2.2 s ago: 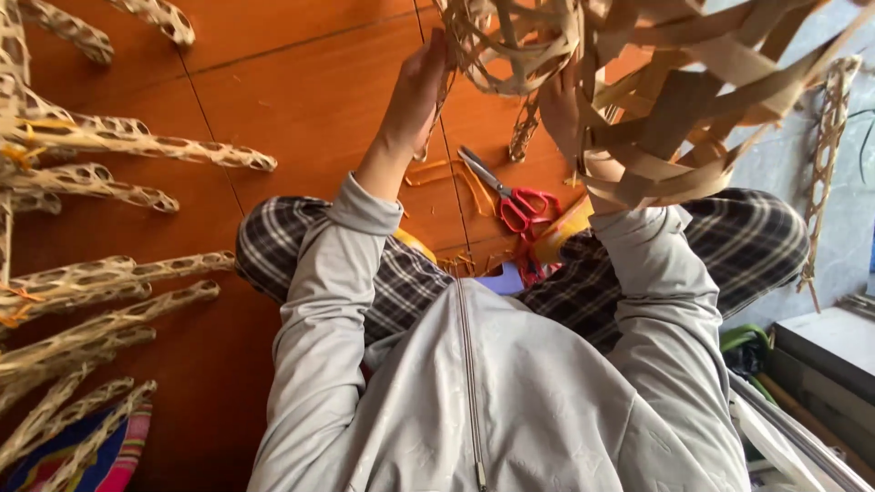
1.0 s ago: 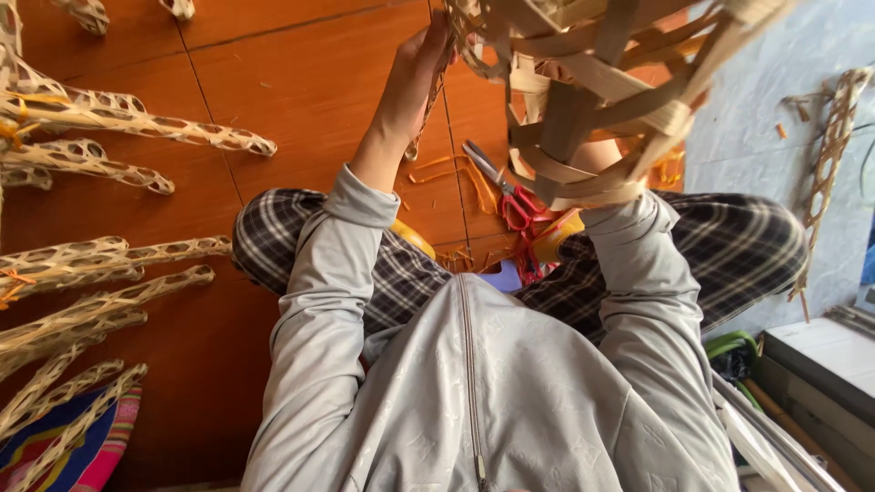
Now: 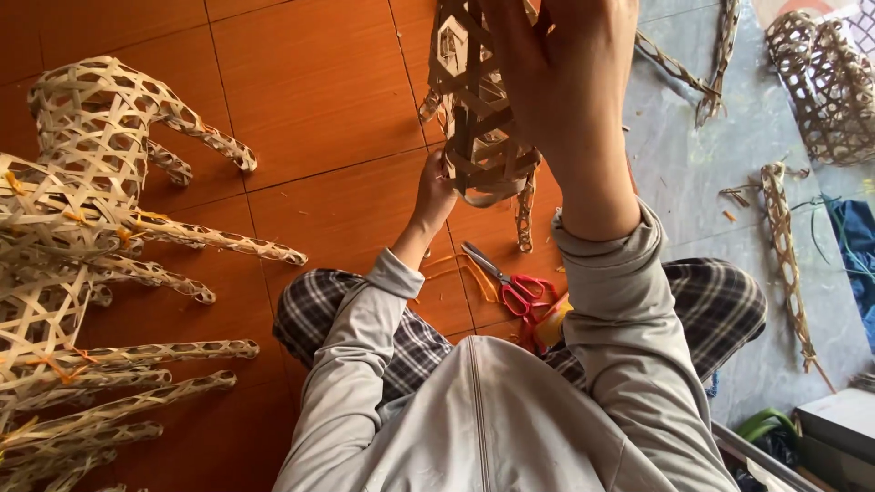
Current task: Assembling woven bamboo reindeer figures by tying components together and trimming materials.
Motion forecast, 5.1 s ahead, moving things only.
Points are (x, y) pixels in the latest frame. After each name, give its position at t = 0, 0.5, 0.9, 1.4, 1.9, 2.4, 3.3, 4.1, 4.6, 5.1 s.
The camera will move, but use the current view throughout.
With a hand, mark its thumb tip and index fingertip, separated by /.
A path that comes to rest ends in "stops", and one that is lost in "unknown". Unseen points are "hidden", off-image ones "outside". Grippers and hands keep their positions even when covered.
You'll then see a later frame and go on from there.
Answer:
woven bamboo reindeer figure: (479, 102) (497, 119) (516, 157) (542, 160) (523, 156) (555, 161) (550, 147) (512, 132) (405, 117) (405, 174)
left hand: (470, 169)/(462, 157) (456, 149)/(445, 148) (458, 144)/(448, 141) (458, 140)/(455, 129) (442, 124)/(440, 127) (453, 127)/(443, 139) (434, 114)/(444, 148) (483, 135)/(498, 140) (459, 123)/(470, 127) (465, 176)/(468, 183)
right hand: outside (490, 185)/(530, 126) (496, 173)/(513, 151) (544, 167)/(552, 158) (516, 196)/(535, 188) (523, 170)/(542, 160) (608, 181)/(625, 172) (569, 166)/(579, 166) (570, 244)/(594, 235) (565, 236)/(573, 238)

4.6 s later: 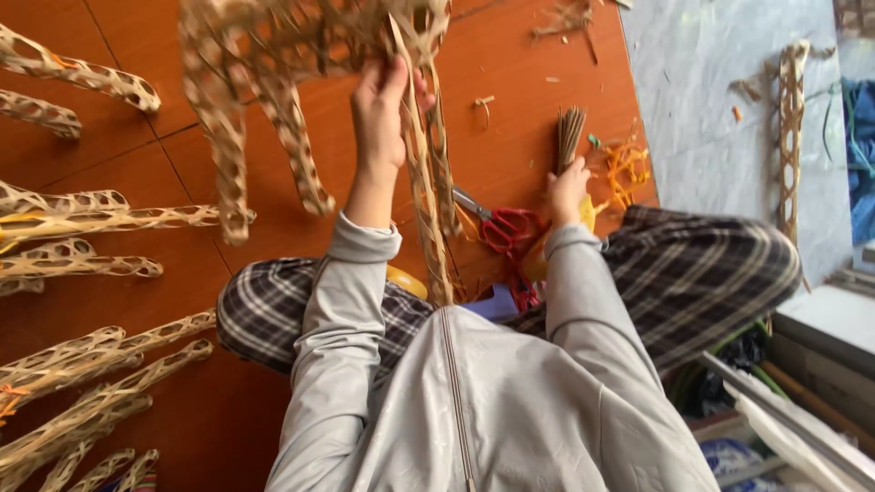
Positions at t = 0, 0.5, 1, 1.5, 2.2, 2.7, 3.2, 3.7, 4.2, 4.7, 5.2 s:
woven bamboo reindeer figure: (328, 48) (348, 108) (347, 115) (347, 116) (347, 116) (347, 116) (347, 116) (347, 116) (353, 105) stops
bundle of thin bamboo sticks: (567, 141) (558, 137) (493, 100) (498, 144) (499, 151) (508, 161) (519, 162) (523, 154) stops
thin bamboo stick: hidden hidden hidden hidden hidden (579, 145) (536, 158) (481, 150) (442, 164) (441, 139) (441, 143)
left hand: (400, 58)/(415, 62) (421, 108)/(426, 115) (424, 100)/(417, 103) (510, 148)/(511, 143) (523, 166)/(524, 156) (521, 178)/(522, 165) (528, 171)/(525, 160) (470, 130)/(468, 132) (432, 127)/(414, 116) (417, 122)/(418, 128) (410, 116)/(423, 125)
right hand: (547, 170)/(574, 158) (542, 163)/(551, 163) (503, 144)/(492, 130) (543, 138)/(544, 126) (635, 136)/(636, 130) (593, 133)/(598, 140) (534, 151)/(540, 153) (479, 171)/(466, 172) (449, 184)/(440, 179) (448, 154)/(442, 154) (449, 168)/(449, 166)

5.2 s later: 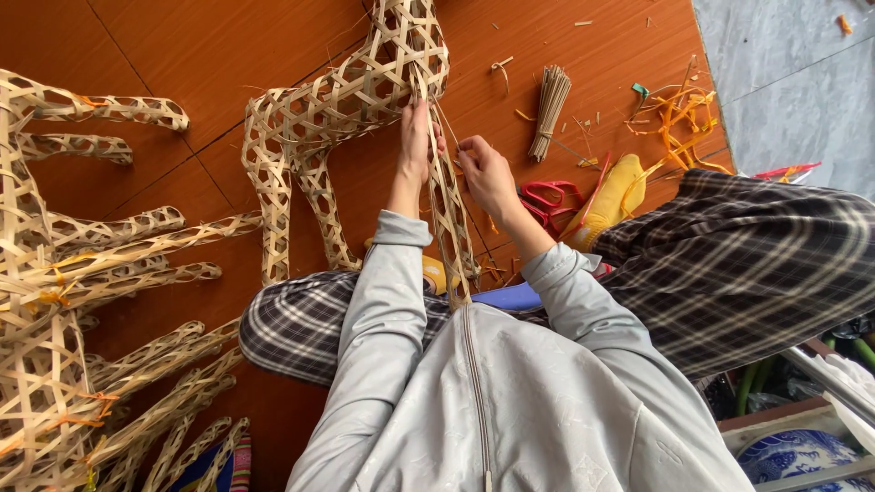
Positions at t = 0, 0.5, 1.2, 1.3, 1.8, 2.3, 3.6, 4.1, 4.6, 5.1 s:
thin bamboo stick: (448, 126) (450, 111) (439, 97) (434, 98) (437, 99) (433, 99) (427, 87) hidden hidden hidden
flat bamboo strip: hidden hidden hidden hidden hidden hidden hidden hidden (470, 84) (429, 130)
left hand: (414, 98)/(431, 103) (423, 99)/(432, 106) (426, 103)/(436, 103) (427, 97)/(422, 93) (433, 106)/(440, 104) (428, 108)/(434, 115) (429, 107)/(416, 103) (424, 104)/(434, 112) stops
right hand: (460, 153)/(462, 148) (459, 133)/(458, 121) (448, 106)/(441, 97) (442, 114)/(439, 103) (439, 107)/(443, 115) (440, 109)/(445, 112) (427, 79)/(433, 78) (580, 149)/(587, 130) (494, 114)/(492, 104) (429, 160)/(430, 163)

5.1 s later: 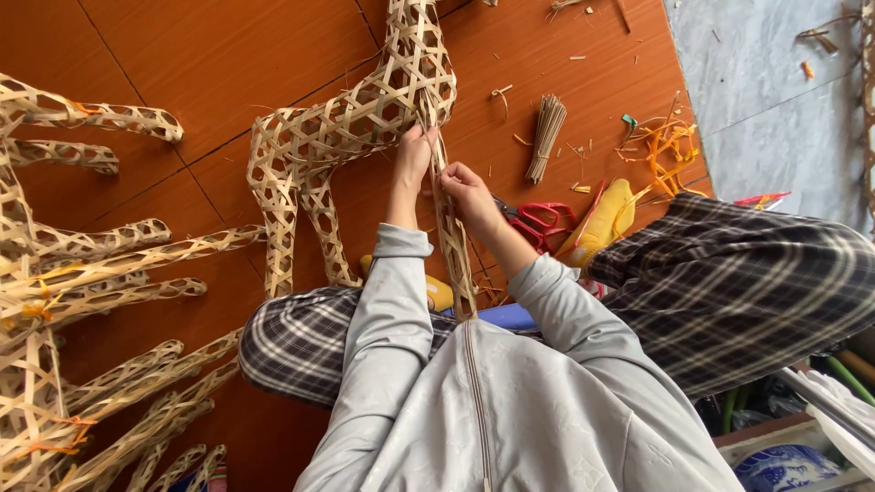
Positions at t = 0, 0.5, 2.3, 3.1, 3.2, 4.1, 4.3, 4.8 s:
woven bamboo reindeer figure: (361, 118) (364, 122) (277, 170) (241, 134) (244, 130) (265, 110) (264, 104) (268, 115)
flat bamboo strip: (435, 153) (450, 164) (434, 136) (418, 154) (426, 151) (426, 151) (420, 151) (430, 143)
left hand: (431, 124)/(435, 138) (425, 54)/(419, 64) (338, 106)/(359, 129) (336, 114)/(367, 115) (340, 114)/(369, 112) (352, 118)/(371, 107) (346, 121)/(368, 116) (356, 117)/(367, 123)
right hand: (433, 182)/(434, 184) (450, 176)/(447, 180) (422, 152)/(423, 126) (417, 175)/(423, 146) (445, 169)/(442, 166) (458, 166)/(450, 160) (454, 168)/(442, 161) (457, 153)/(452, 150)

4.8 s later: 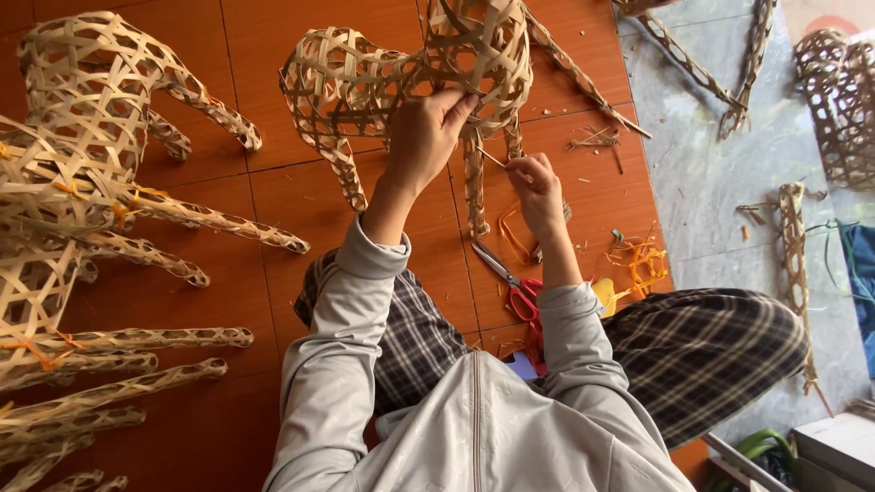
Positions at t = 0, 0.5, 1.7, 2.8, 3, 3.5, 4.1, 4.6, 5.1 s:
woven bamboo reindeer figure: (407, 82) (404, 87) (419, 91) (413, 98) (416, 101) (420, 100) (407, 104) (404, 105) (417, 103)
flat bamboo strip: (492, 159) (490, 163) (485, 157) (485, 164) (491, 155) (492, 151) (490, 187) (492, 194) (495, 183)
left hand: (471, 94)/(468, 111) (474, 94)/(468, 110) (488, 101)/(478, 116) (485, 103)/(478, 113) (487, 111)/(482, 118) (479, 141)/(468, 140) (482, 164)/(481, 154) (481, 163)/(480, 156) (488, 168)/(488, 161)
right hand: (509, 172)/(507, 167) (502, 183)/(498, 180) (483, 172)/(484, 167) (486, 175)/(493, 167) (496, 167)/(498, 162) (491, 167)/(495, 159) (492, 213)/(494, 205) (494, 228)/(495, 219) (495, 208)/(497, 201)

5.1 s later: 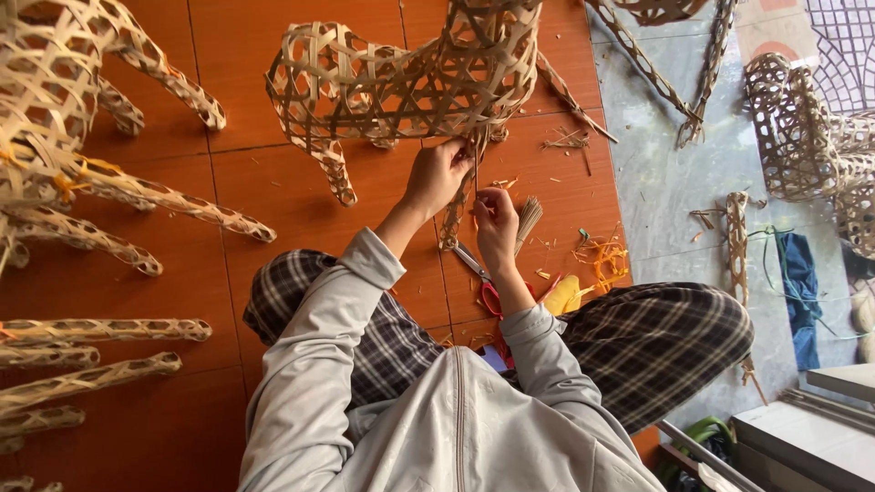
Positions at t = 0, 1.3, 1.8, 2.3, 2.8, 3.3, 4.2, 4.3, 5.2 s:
left hand: (472, 158)/(472, 152) (468, 159)/(469, 138) (469, 149)/(480, 148) (473, 141)/(487, 133) (472, 144)/(486, 136) (470, 141)/(486, 138) (468, 141)/(485, 137) (467, 140)/(484, 138) (466, 142)/(480, 131)
right hand: (476, 200)/(479, 193) (471, 203)/(470, 180) (466, 216)/(464, 191) (458, 223)/(465, 193) (457, 223)/(465, 196) (452, 222)/(463, 193) (461, 202)/(478, 195) (461, 203)/(477, 195) (470, 184)/(482, 171)

